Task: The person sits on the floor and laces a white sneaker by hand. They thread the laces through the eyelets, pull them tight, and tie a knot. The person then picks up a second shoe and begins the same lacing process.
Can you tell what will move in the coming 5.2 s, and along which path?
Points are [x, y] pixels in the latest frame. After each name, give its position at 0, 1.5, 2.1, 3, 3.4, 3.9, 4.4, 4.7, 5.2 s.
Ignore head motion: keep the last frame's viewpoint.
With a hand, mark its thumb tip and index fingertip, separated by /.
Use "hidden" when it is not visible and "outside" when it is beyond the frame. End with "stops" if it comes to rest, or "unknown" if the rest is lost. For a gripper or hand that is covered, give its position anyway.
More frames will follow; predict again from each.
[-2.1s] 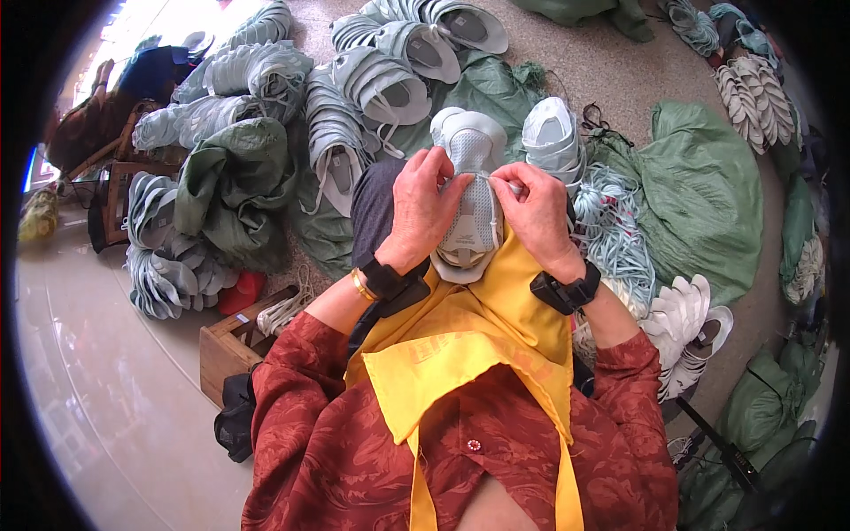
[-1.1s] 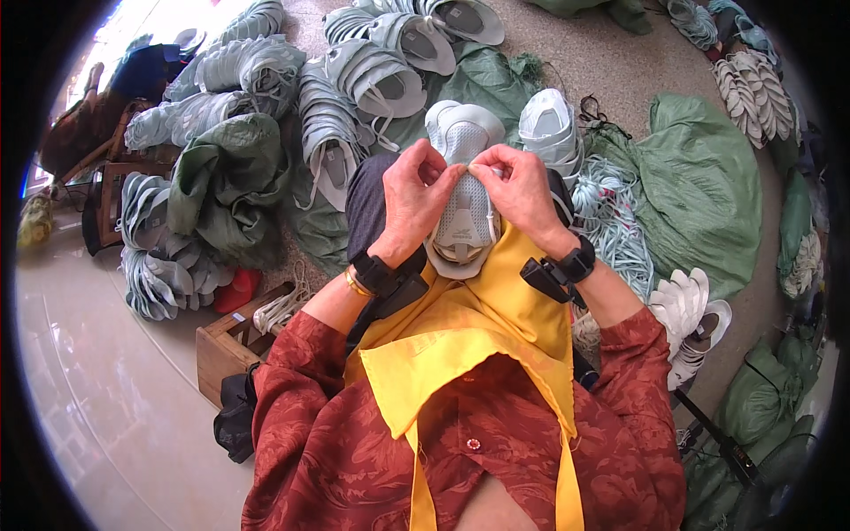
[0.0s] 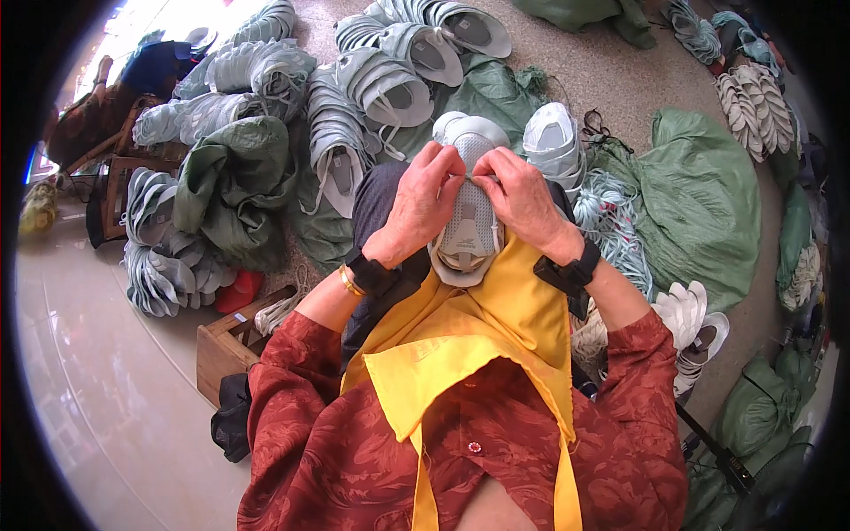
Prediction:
left hand: [457, 176]/[456, 170] [367, 186]/[364, 182] [178, 194]/[180, 195] [124, 235]/[124, 234] [126, 196]/[124, 197] [378, 244]/[372, 253] [430, 183]/[427, 180] [437, 183]/[432, 179] [440, 174]/[435, 176]
right hand: [478, 178]/[484, 172] [538, 192]/[536, 185] [642, 230]/[638, 221] [727, 274]/[725, 267] [726, 235]/[722, 237] [543, 219]/[535, 219] [506, 171]/[505, 153] [504, 173]/[499, 153] [491, 176]/[492, 167]

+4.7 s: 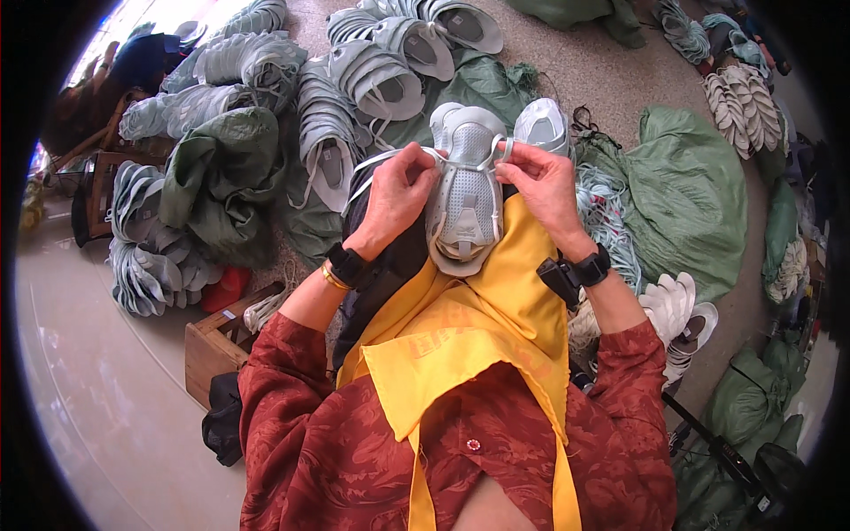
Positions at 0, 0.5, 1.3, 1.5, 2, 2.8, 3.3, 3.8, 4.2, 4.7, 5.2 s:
left hand: [434, 173]/[430, 169] [437, 164]/[433, 165] [441, 169]/[433, 165] [447, 167]/[440, 163] [448, 169]/[436, 165] [474, 181]/[448, 161] [474, 174]/[445, 159] [447, 190]/[440, 164] [440, 180]/[437, 159] [438, 183]/[442, 162] [443, 174]/[441, 162]
right hand: [502, 164]/[497, 144] [488, 166]/[489, 157] [489, 167]/[496, 162] [489, 167]/[502, 164] [490, 174]/[495, 166] [498, 175]/[495, 169] [490, 174]/[492, 169] [492, 174]/[489, 166] [468, 188]/[470, 183] [454, 173]/[459, 168] [462, 170]/[465, 167]

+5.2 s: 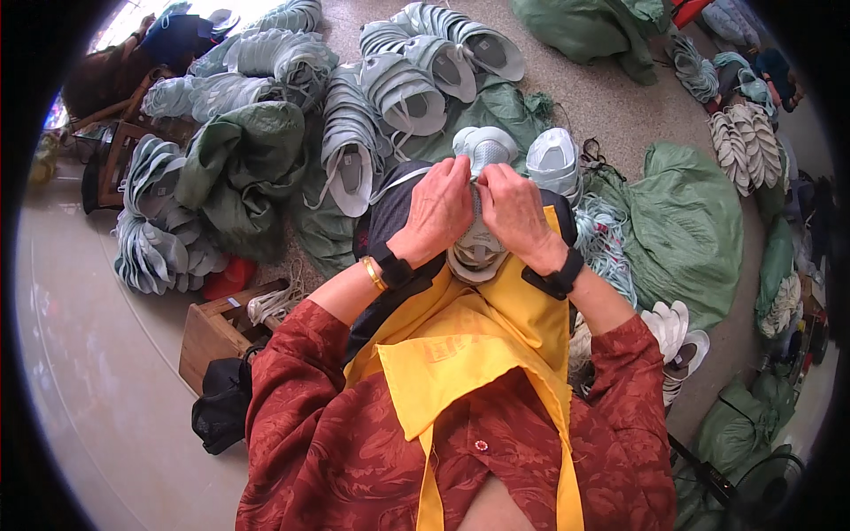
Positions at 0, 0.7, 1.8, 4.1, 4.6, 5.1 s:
white mesh sneaker upper: [477, 204] [497, 215] [497, 215] [491, 209] [487, 209] [498, 215]
pale flat shoelace: [474, 179] [557, 199] [571, 152] [518, 137] [512, 137] [571, 172]
left hand: [464, 187]/[464, 175] [526, 201]/[524, 182] [566, 153]/[561, 154] [476, 160]/[469, 154] [471, 172]/[463, 167] [500, 193]/[485, 173]
right hand: [482, 184]/[485, 182] [610, 205]/[608, 207] [582, 158]/[572, 144] unknown

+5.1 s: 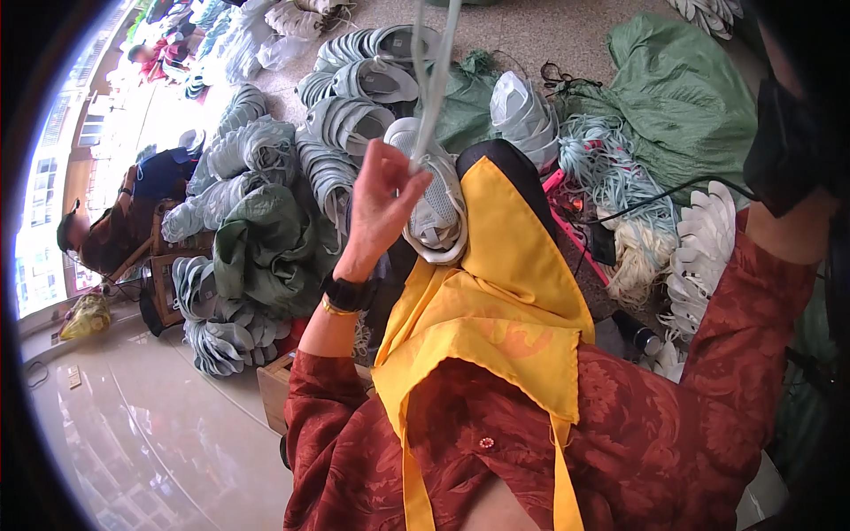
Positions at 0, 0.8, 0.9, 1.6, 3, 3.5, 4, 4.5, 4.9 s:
pale flat shoelace: [426, 126] [412, 180] [411, 181] [424, 171] [425, 171] [422, 172] [424, 171] [427, 171] [420, 176]
left hand: [422, 174]/[398, 166] [257, 272]/[259, 284] [265, 277]/[263, 285] [403, 170]/[401, 175] [411, 174]/[408, 182] [412, 178]/[408, 180] [410, 180]/[409, 176] [413, 189]/[403, 192] [398, 208]/[386, 212]

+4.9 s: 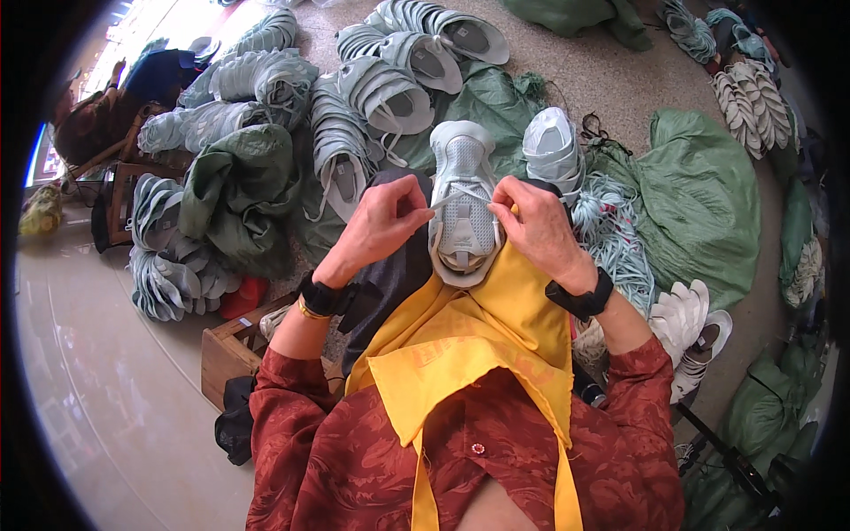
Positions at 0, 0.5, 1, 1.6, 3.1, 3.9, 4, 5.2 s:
left hand: [428, 213]/[414, 212] [447, 200]/[437, 195] [426, 203]/[415, 199] [379, 212]/[370, 209] [180, 221]/[179, 223] [411, 214]/[405, 214] [412, 210]/[407, 209] [433, 181]/[430, 185]
right hand: [495, 205]/[503, 198] [487, 188]/[488, 178] [487, 185]/[490, 178] [552, 198]/[552, 194] [686, 237]/[683, 238] [509, 187]/[507, 179] [508, 184]/[506, 176] [501, 186]/[499, 183]

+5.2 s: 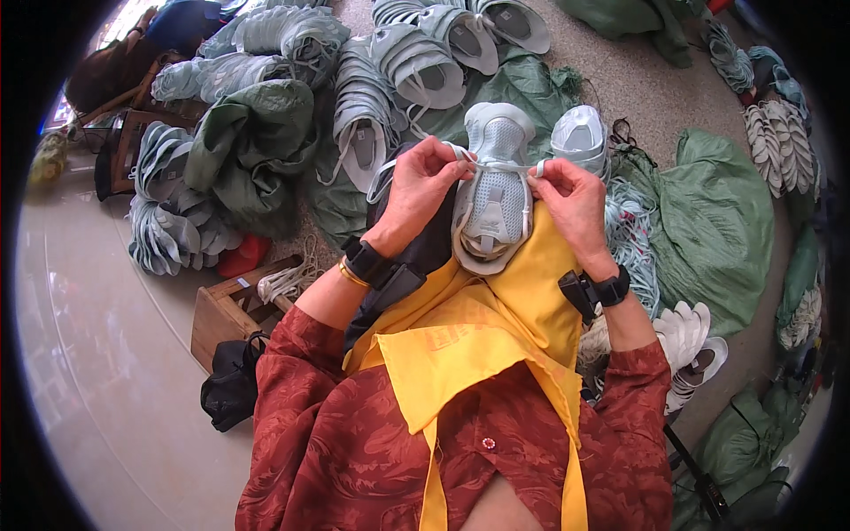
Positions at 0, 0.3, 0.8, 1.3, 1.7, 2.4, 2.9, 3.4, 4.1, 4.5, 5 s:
white mesh sneaker upper: [494, 189] [494, 189] [497, 190] [495, 189] [496, 189] [499, 189] [493, 187] [490, 195] [519, 203] stops
pale flat shoelace: [498, 166] [498, 166] [502, 167] [501, 166] [499, 167] [500, 167] [489, 164] [479, 164] [513, 159] [522, 173] [495, 175]
left hand: [466, 160]/[462, 163] [467, 164]/[462, 164] [474, 164]/[472, 161] [475, 170]/[466, 167] [474, 170]/[463, 166] [475, 187]/[473, 170] [474, 176]/[471, 166] [470, 175]/[469, 167] [516, 194]/[512, 179] [475, 169]/[471, 171] [272, 171]/[273, 181]
right hand: [533, 176]/[532, 173] [533, 177]/[532, 172] [534, 177]/[531, 173] [532, 177]/[532, 174] [526, 188]/[537, 177] [535, 191]/[528, 181] [503, 191]/[505, 184] [482, 172]/[487, 170] [550, 161]/[544, 169] [631, 154]/[616, 169] [698, 259]/[694, 261]

